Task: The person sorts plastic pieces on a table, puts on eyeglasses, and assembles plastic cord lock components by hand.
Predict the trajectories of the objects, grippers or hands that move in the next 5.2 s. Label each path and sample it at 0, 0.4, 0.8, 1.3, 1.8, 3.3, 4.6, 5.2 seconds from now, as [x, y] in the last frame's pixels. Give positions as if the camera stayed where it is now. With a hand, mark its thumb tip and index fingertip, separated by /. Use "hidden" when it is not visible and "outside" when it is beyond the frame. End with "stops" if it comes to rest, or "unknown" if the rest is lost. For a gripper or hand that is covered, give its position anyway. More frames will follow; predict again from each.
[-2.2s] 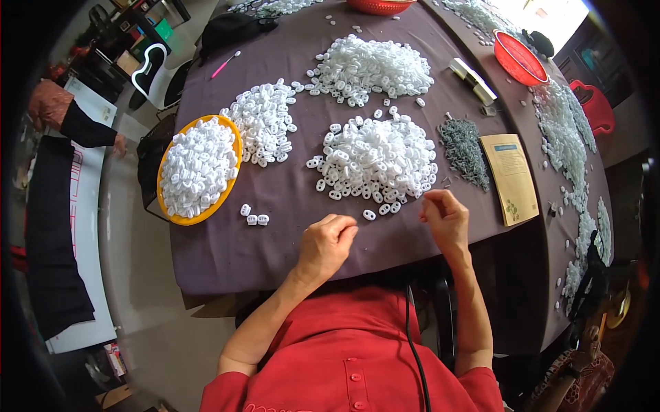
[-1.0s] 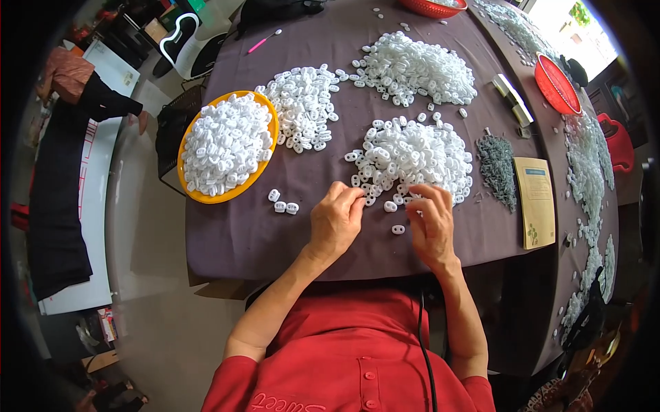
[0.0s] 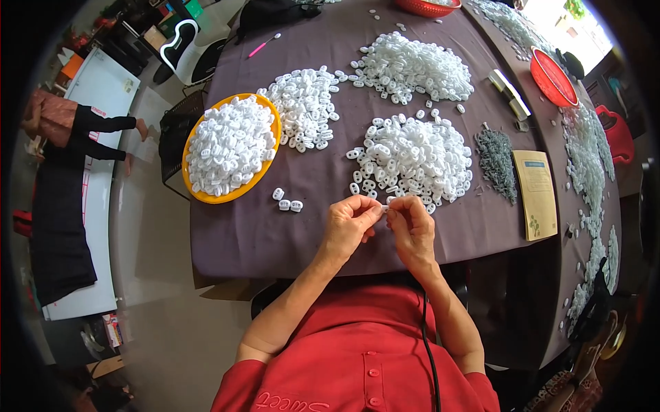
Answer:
white plastic cord lock housing: hidden hidden hidden hidden hidden [391, 207] [374, 218] [368, 221]
white plastic cord lock plunger: [385, 209] [378, 215] [370, 222] [377, 226] [379, 227] [362, 224] [365, 228] hidden
left hand: [380, 206]/[381, 208] [375, 223]/[376, 218] [368, 220]/[370, 211] [373, 223]/[377, 221] [375, 224]/[379, 223] [359, 221]/[362, 221] [362, 224]/[364, 225] [362, 222]/[367, 221]
right hand: [391, 212]/[392, 209] [384, 223]/[383, 216] [388, 224]/[385, 219] [385, 228]/[385, 224] [386, 227]/[385, 224] [390, 210]/[388, 201] [380, 217]/[376, 210] [373, 224]/[370, 214]

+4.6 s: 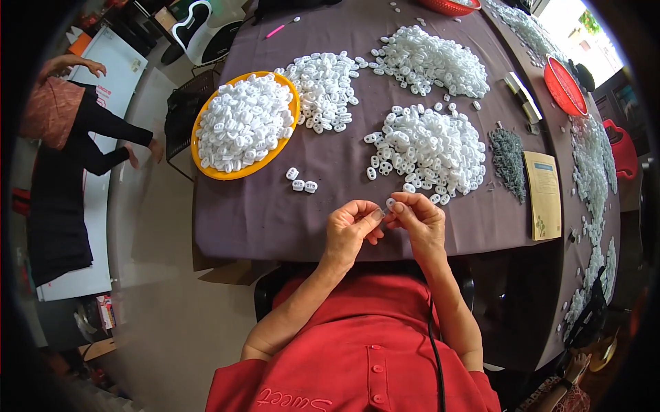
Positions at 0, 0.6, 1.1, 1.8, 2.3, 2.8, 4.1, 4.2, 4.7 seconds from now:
white plastic cord lock housing: [391, 204] [384, 207] [392, 206] [393, 214] [391, 222] [389, 221] [379, 210] [384, 211] [390, 222]
right hand: [396, 204]/[392, 196] [388, 210]/[386, 200] [391, 216]/[394, 197] [390, 218]/[391, 202] [387, 224]/[387, 209] [385, 225]/[385, 213] [441, 215]/[441, 205] [434, 219]/[435, 206] [386, 229]/[390, 210]

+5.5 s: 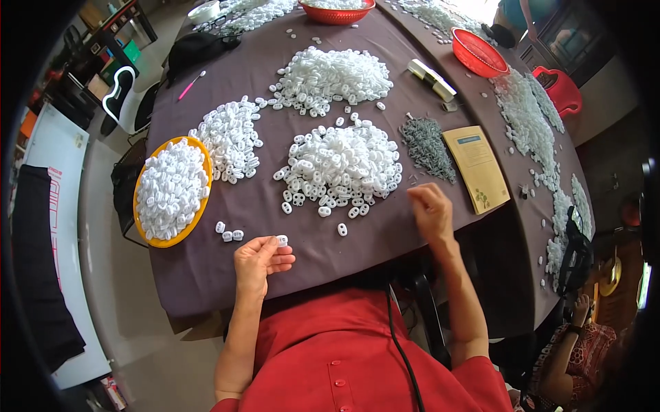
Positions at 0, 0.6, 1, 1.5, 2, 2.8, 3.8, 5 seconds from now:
white plastic cord lock housing: [282, 240] [255, 242] [239, 243] stops
white plastic cord lock plunger: hidden hidden hidden [308, 198] [306, 211] [314, 236] [314, 238] [317, 243]
left hand: [274, 237]/[280, 239] [238, 237]/[241, 243] [297, 203]/[293, 198] [306, 201]/[302, 195] [302, 208]/[301, 202] [312, 235]/[313, 233] [310, 239]/[315, 236] [314, 241]/[318, 241]
right hand: [415, 196]/[412, 192] [422, 179]/[424, 178] [404, 194]/[403, 193] [390, 205]/[386, 201] [348, 220]/[342, 217] [325, 234]/[321, 233] [321, 240]/[318, 231] [323, 243]/[322, 240]

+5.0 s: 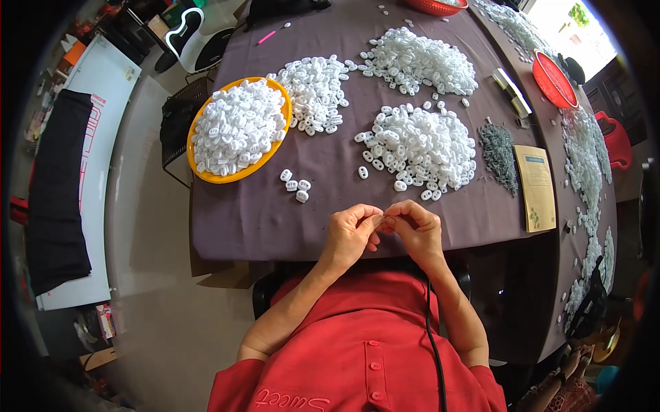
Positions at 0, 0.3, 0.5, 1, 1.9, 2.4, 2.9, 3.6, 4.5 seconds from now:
white plastic cord lock housing: [412, 209] [412, 209] [412, 209] [412, 207] [412, 206] [403, 209] [395, 210] [395, 206] [393, 217]
left hand: [380, 215]/[382, 216] [379, 219]/[382, 221] [377, 218]/[380, 221] [378, 217]/[380, 219] [393, 210]/[395, 213] [393, 212]/[393, 215] [393, 208]/[394, 213] [389, 204]/[395, 207] [384, 207]/[390, 210]
right hand: [389, 218]/[389, 215] [386, 224]/[387, 224] [384, 223]/[384, 220] [410, 212]/[416, 204] [416, 207]/[411, 198] [406, 212]/[401, 201] [400, 213]/[397, 203] [395, 218]/[393, 197] [387, 222]/[390, 203]

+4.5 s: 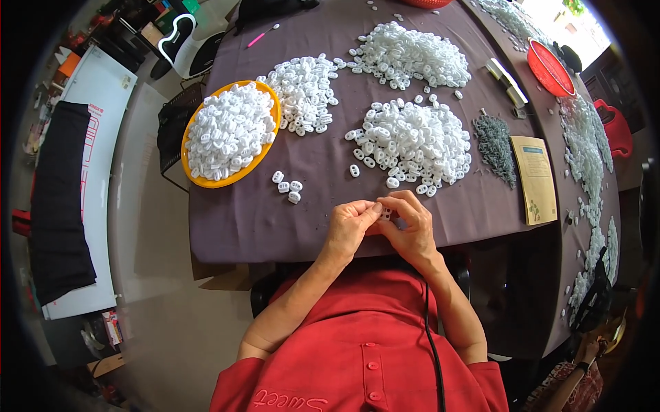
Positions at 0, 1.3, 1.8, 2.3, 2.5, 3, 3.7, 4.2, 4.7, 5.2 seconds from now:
white plastic cord lock housing: [387, 214] [366, 203] [314, 196] [287, 202] stops
left hand: [377, 204]/[384, 207] [349, 199]/[356, 204] [315, 191]/[322, 197] [287, 195]/[292, 209] [281, 196]/[286, 204] [271, 190]/[273, 185] [295, 196]/[295, 193] [389, 174]/[391, 169] [383, 172]/[382, 166] [372, 172]/[370, 175]
right hand: [381, 219]/[383, 200] [425, 202]/[424, 189] [486, 169]/[486, 168] [490, 169]/[492, 170] [494, 171]/[494, 168] [490, 181]/[487, 176] [484, 182]/[482, 178] [482, 183]/[480, 179] unknown

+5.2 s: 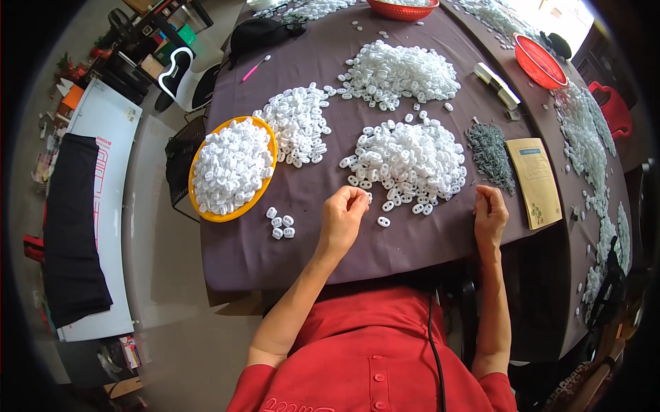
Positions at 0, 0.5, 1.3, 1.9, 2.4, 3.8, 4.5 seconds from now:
white plastic cord lock plunger: [368, 197] [372, 228] [371, 237] [372, 237] [372, 238] [368, 238] [373, 237]
left hand: [368, 196]/[367, 199] [367, 226]/[371, 226] [367, 235]/[370, 237] stops
right hand: [481, 192]/[478, 190] [376, 229]/[377, 227] [379, 234]/[377, 232] [379, 235]/[376, 236] [378, 237]/[377, 238] [387, 230]/[383, 221] [389, 231]/[389, 226]

